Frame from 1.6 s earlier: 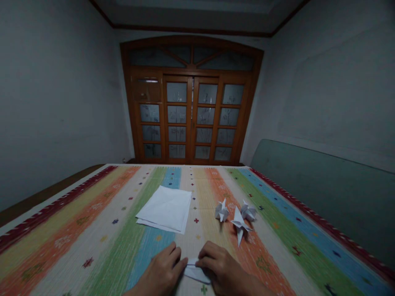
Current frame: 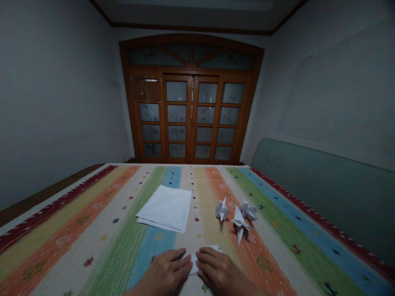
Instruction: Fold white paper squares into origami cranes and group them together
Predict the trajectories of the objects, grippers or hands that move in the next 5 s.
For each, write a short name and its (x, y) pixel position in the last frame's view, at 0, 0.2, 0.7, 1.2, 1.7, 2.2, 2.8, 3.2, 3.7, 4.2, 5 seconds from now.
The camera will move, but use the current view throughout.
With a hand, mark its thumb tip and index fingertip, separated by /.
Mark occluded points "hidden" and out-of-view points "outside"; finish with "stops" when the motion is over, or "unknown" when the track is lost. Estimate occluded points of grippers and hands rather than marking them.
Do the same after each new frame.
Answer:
white origami paper crane: (194, 263) (194, 262) (194, 264) (194, 266) (195, 267) (196, 265) (192, 261) (191, 254) (194, 259) (194, 260) (196, 265)
left hand: (186, 274)/(194, 268) (186, 270)/(194, 269) (181, 272)/(193, 267) (183, 263)/(193, 264) (181, 267)/(192, 268) (186, 272)/(192, 271) (183, 268)/(192, 256) (178, 256)/(183, 263) (182, 271)/(198, 261) (184, 268)/(193, 262) (185, 272)/(195, 263)
right hand: (198, 270)/(194, 268) (200, 271)/(193, 268) (205, 269)/(194, 266) (202, 259)/(197, 264) (200, 256)/(192, 258) (202, 260)/(196, 257) (203, 261)/(198, 259) (200, 260)/(193, 262) (198, 271)/(192, 274) (204, 269)/(194, 267) (201, 254)/(195, 254)

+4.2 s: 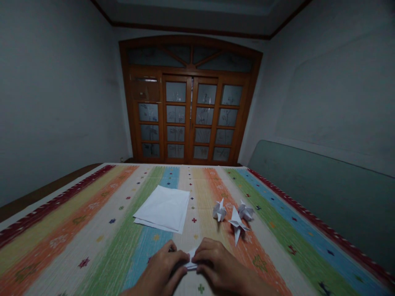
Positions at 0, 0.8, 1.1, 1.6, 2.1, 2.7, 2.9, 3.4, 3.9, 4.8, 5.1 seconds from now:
left hand: (181, 268)/(190, 263) (182, 273)/(192, 263) (181, 271)/(193, 268) (183, 269)/(193, 269) (178, 252)/(180, 229) (189, 254)/(183, 237) (191, 253)/(183, 251) (190, 252)/(186, 248) (189, 254)/(188, 248) (188, 259)/(187, 266) (191, 260)/(187, 252)
right hand: (200, 270)/(191, 267) (198, 254)/(192, 255) (197, 253)/(191, 254) (199, 261)/(195, 255) (196, 257)/(189, 250) (188, 255)/(199, 254) (191, 252)/(199, 253) (189, 254)/(195, 249) (187, 258)/(190, 252) (193, 256)/(189, 262) (187, 260)/(188, 254)

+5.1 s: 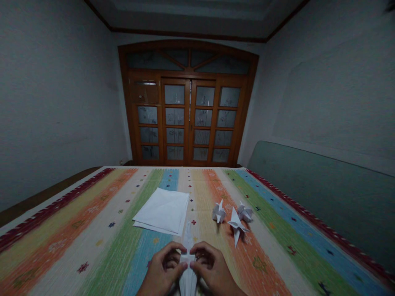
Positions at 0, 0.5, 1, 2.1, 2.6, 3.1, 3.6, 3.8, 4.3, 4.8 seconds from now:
white origami paper crane: (188, 265) (190, 254) (190, 251) (189, 260) (189, 263) (188, 264) (188, 266) stops
left hand: (190, 263)/(186, 255) (181, 260)/(188, 260) (179, 272)/(189, 270) (186, 267)/(187, 271) (189, 269)/(187, 272) (182, 272)/(188, 278) (183, 277)/(187, 291) (184, 274)/(188, 283) (187, 270)/(186, 276) (184, 277)/(187, 282)
right hand: (186, 263)/(187, 257) (198, 262)/(191, 261) (201, 278)/(192, 274) (193, 266)/(188, 271) (194, 268)/(189, 269) (191, 273)/(190, 275) (190, 274)/(193, 278) (191, 273)/(191, 280) (191, 269)/(192, 278) (191, 275)/(190, 282)

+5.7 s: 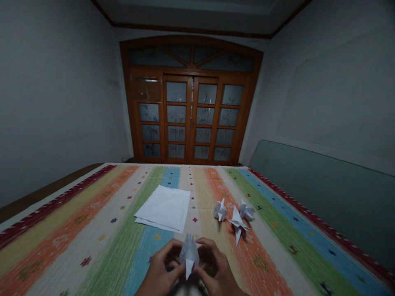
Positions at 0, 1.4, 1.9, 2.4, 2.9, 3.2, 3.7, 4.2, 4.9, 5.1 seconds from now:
white origami paper crane: (189, 255) (189, 274) (189, 274) (189, 273) (190, 275) (190, 277) (192, 278) (191, 266) (191, 269) (192, 272)
left hand: (193, 264)/(188, 252) (194, 286)/(187, 268) (190, 290)/(187, 273) (186, 289)/(188, 270) (191, 290)/(187, 272) (195, 289)/(189, 269) (199, 283)/(188, 272) (186, 265)/(188, 259) (190, 264)/(188, 254) (192, 268)/(186, 259)
right hand: (191, 269)/(194, 244) (193, 276)/(201, 280) (195, 278)/(198, 282) (196, 274)/(195, 281) (198, 279)/(199, 289) (201, 277)/(196, 282) (199, 276)/(195, 283) (204, 259)/(197, 259) (200, 258)/(197, 265) (201, 259)/(199, 260)

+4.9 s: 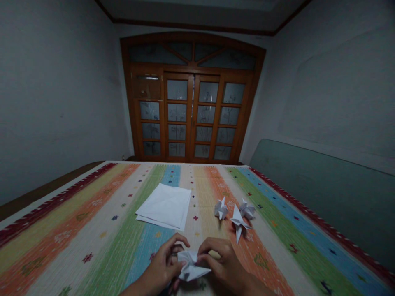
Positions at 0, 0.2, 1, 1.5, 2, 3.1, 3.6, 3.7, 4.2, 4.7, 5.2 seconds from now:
white origami paper crane: (191, 266) (192, 269) (191, 262) (192, 260) (193, 266) (189, 253) stops
left hand: (191, 261)/(188, 251) (193, 265)/(187, 256) (193, 260)/(186, 254) (195, 260)/(187, 253) (197, 270)/(188, 261) (187, 253)/(178, 249) stops
right hand: (201, 256)/(197, 262) (201, 256)/(199, 257) (197, 259)/(195, 256) (195, 256)/(195, 244) (198, 260)/(194, 248) (198, 251)/(197, 253) (197, 246)/(198, 238) (197, 248)/(197, 239) (199, 254)/(197, 243) (205, 253)/(199, 250) (200, 251)/(197, 247)

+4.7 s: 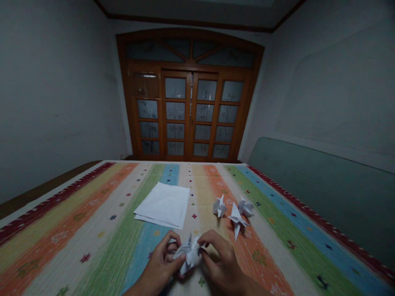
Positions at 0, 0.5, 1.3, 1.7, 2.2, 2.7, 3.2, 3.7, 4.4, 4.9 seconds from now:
white origami paper crane: (189, 252) (188, 251) (190, 254) (190, 254) (189, 258) (186, 253) (195, 234) (230, 193) (228, 204) (229, 207)
left hand: (189, 255)/(179, 249) (188, 253)/(178, 249) (191, 258)/(180, 255) (189, 259)/(180, 257) (185, 266)/(182, 261) (186, 261)/(174, 254) (188, 256)/(180, 245) (187, 251)/(180, 255) stops
right hand: (204, 251)/(198, 248) (199, 248)/(196, 245) (195, 253)/(197, 237) (197, 257)/(201, 243) (198, 252)/(199, 241) (187, 275)/(187, 263) (200, 246)/(197, 249) (233, 201)/(230, 201) (234, 209)/(232, 208) (237, 202)/(235, 203)

